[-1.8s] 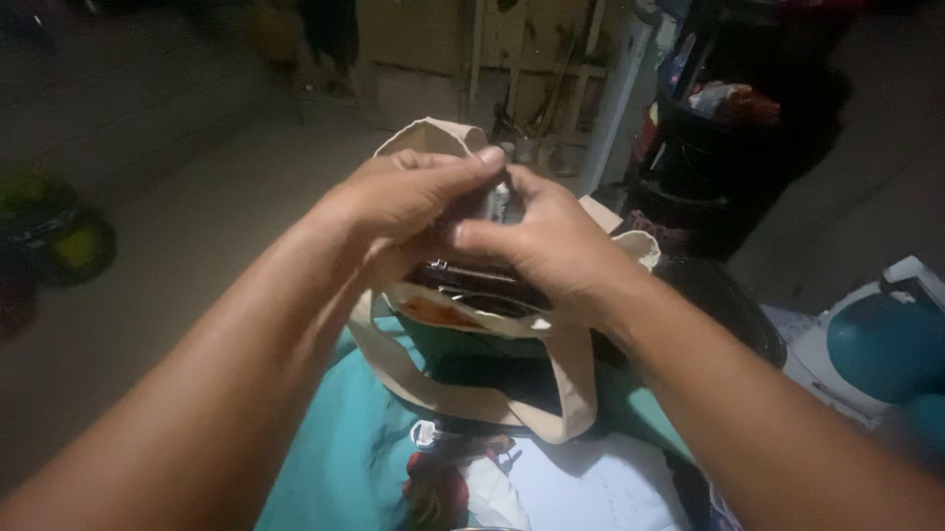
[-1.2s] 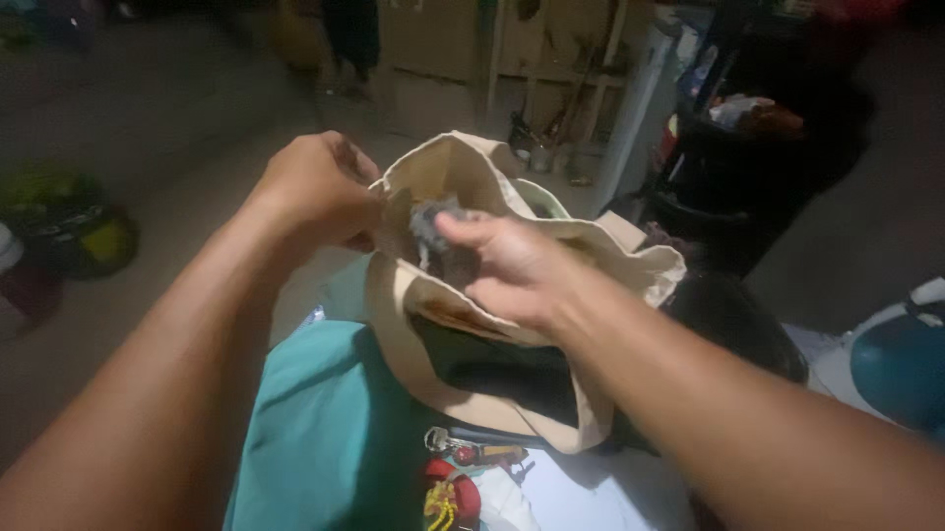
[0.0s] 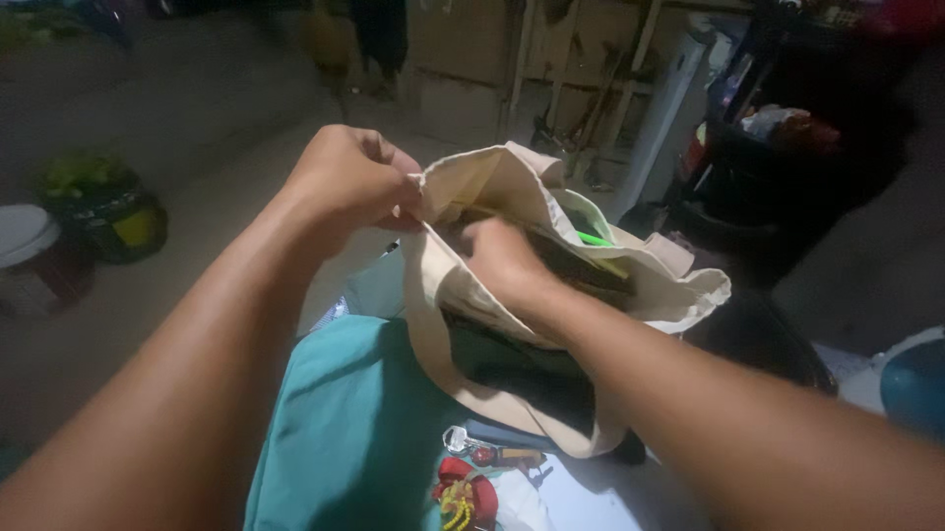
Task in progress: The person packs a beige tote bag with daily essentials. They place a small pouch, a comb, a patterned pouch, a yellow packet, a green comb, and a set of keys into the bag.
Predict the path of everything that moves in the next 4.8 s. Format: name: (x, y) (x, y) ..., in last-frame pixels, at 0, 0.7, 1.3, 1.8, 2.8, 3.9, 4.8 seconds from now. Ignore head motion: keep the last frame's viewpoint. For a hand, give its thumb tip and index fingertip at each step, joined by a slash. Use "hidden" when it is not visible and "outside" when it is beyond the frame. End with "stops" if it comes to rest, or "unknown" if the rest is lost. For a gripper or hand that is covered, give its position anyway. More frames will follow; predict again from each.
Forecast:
beige tote bag: (546, 280) (550, 268) (556, 271) (537, 238) (527, 278) (538, 274) (542, 241)
blue smartphone: (509, 432) (509, 432) (535, 414) (617, 339) (644, 133) (541, 245) (541, 259)
left hand: (412, 199)/(413, 181) (416, 168)/(413, 154) (444, 174)/(463, 165) (435, 162)/(474, 128) (464, 167)/(483, 140) (484, 273)/(487, 275) (488, 223)/(488, 217)
right hand: (440, 263)/(458, 252) (566, 420)/(558, 408) (574, 448)/(500, 375) (644, 292)/(531, 328) (642, 169)/(667, 112) (586, 258)/(558, 217) (490, 313)/(465, 314)

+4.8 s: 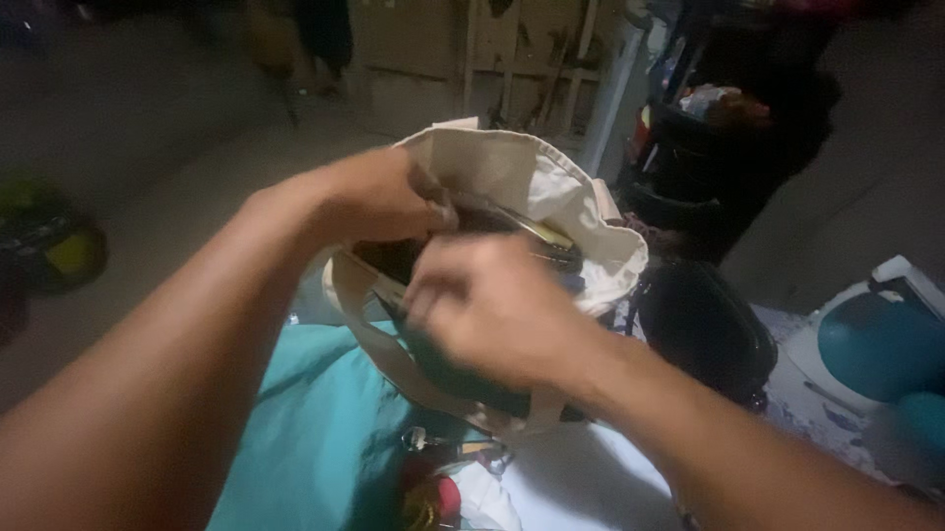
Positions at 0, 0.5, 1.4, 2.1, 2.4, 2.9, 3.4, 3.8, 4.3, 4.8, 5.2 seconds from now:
beige tote bag: (495, 236) (493, 261) (509, 266) stops
key with wooden keychain: (455, 445) (424, 442) (407, 323) (369, 284) (374, 306) (384, 286) (432, 205) (436, 158) (424, 232) (400, 229) (412, 235)
key with yellow slipper keychain: (424, 506) (424, 506) (424, 506) (423, 482) (447, 330) (470, 203) (490, 64) (480, 13) (493, 111) (476, 132) (528, 135)
keys with red strap: (442, 493) (442, 493) (442, 493) (447, 457) (513, 352) (564, 254) (579, 254) (521, 506) (521, 506) (489, 469) (535, 258)
left hand: (440, 222)/(441, 216) (407, 173)/(428, 167) (468, 245)/(476, 273) (401, 193)/(412, 197) (422, 185)/(438, 210) (455, 179)/(453, 204) (464, 49)/(467, 97) outside/(467, 27) (478, 72)/(487, 123) (464, 92)/(463, 141) (511, 82)/(519, 120)
right hand: (445, 311)/(422, 314) (452, 451)/(453, 442) (519, 221)/(531, 250) (454, 487)/(455, 461) (502, 307)/(493, 301) (568, 200)/(547, 214) (534, 277)/(511, 284) (602, 227)/(540, 241) (517, 476)/(510, 469) (520, 468)/(460, 439) (566, 179)/(522, 199)

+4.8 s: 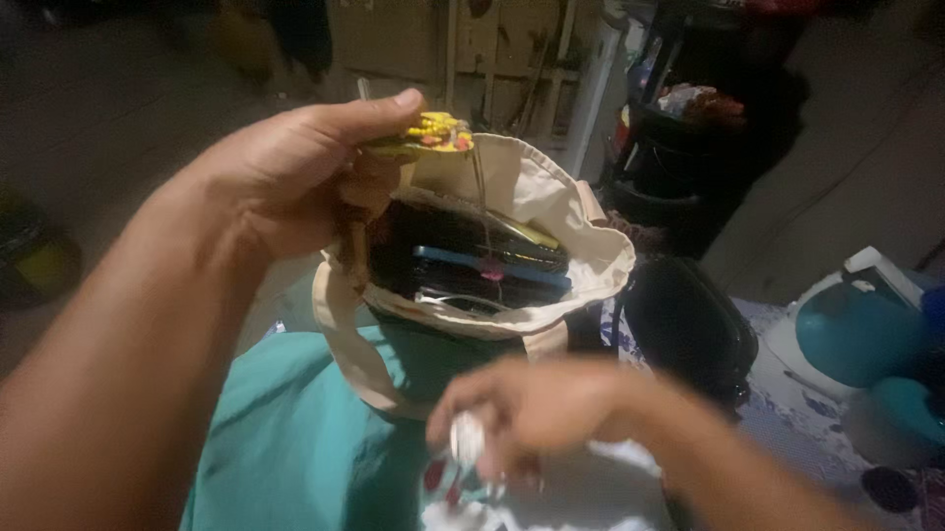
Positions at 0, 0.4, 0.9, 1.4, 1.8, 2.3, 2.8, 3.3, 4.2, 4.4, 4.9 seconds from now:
beige tote bag: (475, 265) (475, 265) (475, 265) (475, 265) (475, 265) (475, 265) (475, 265) (475, 265) (472, 277) (470, 282) (471, 288)
key with wooden keychain: (356, 236) (367, 242) (411, 224) (450, 208) (453, 230) (458, 258) (463, 286) hidden hidden hidden hidden
key with yellow slipper keychain: (428, 136) (479, 136) hidden hidden hidden hidden hidden (478, 263) (581, 103) (509, 166) (477, 207)
keys with red strap: (450, 469) (491, 257) (461, 263) (480, 245) (534, 247) (494, 247) (478, 280) (485, 200) (574, 60) (524, 105) (521, 144)
left hand: (417, 96)/(420, 145) (461, 85)/(473, 122) (416, 86)/(452, 108) (469, 90)/(482, 47) (498, 270)/(556, 233) (437, 225)/(449, 180) (473, 129)/(505, 238) (497, 157)/(521, 153) (436, 237)/(455, 236) (438, 233)/(454, 226) (443, 221)/(460, 220)
right hand: (497, 466)/(438, 442) (526, 178)/(485, 200) (557, 222)/(498, 227) (557, 223)/(503, 217) (551, 198)/(502, 200) (567, 205)/(501, 203) (545, 170)/(483, 191) (564, 210)/(527, 208) outside (571, 31)/(556, 29) (487, 189)/(478, 190)

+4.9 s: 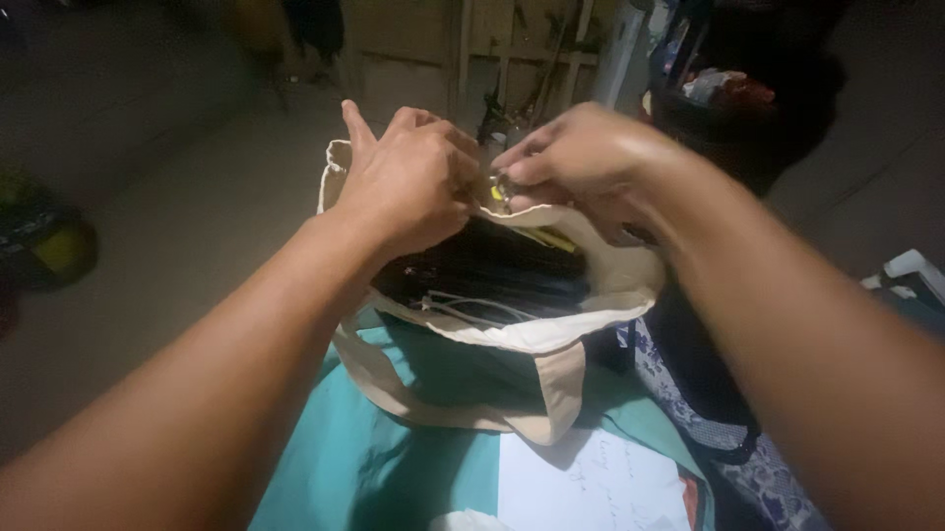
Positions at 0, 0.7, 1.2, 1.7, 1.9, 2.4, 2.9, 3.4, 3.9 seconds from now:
beige tote bag: (490, 280) (500, 282) (486, 277) (482, 256) (481, 249) (492, 252) (501, 248) (490, 246) (475, 263)
key with yellow slipper keychain: (499, 190) (514, 175) hidden hidden hidden (508, 165) (477, 194) (430, 236) (458, 223)
keys with red strap: (552, 126) (544, 181) hidden hidden hidden (534, 144) (506, 151) (465, 162) (510, 166)
left hand: (461, 204)/(479, 202) (469, 195)/(486, 183) (469, 197)/(483, 186) (474, 135)/(485, 130) (474, 139)/(486, 136) (411, 293)/(411, 265) (425, 205)/(419, 188) (416, 227)/(420, 216) (397, 332)/(401, 296)
right hand: (509, 170)/(499, 170) (546, 121)/(538, 121) (476, 184)/(493, 179) (495, 168)/(501, 170) (492, 168)/(491, 166) (541, 94)/(520, 84) unknown

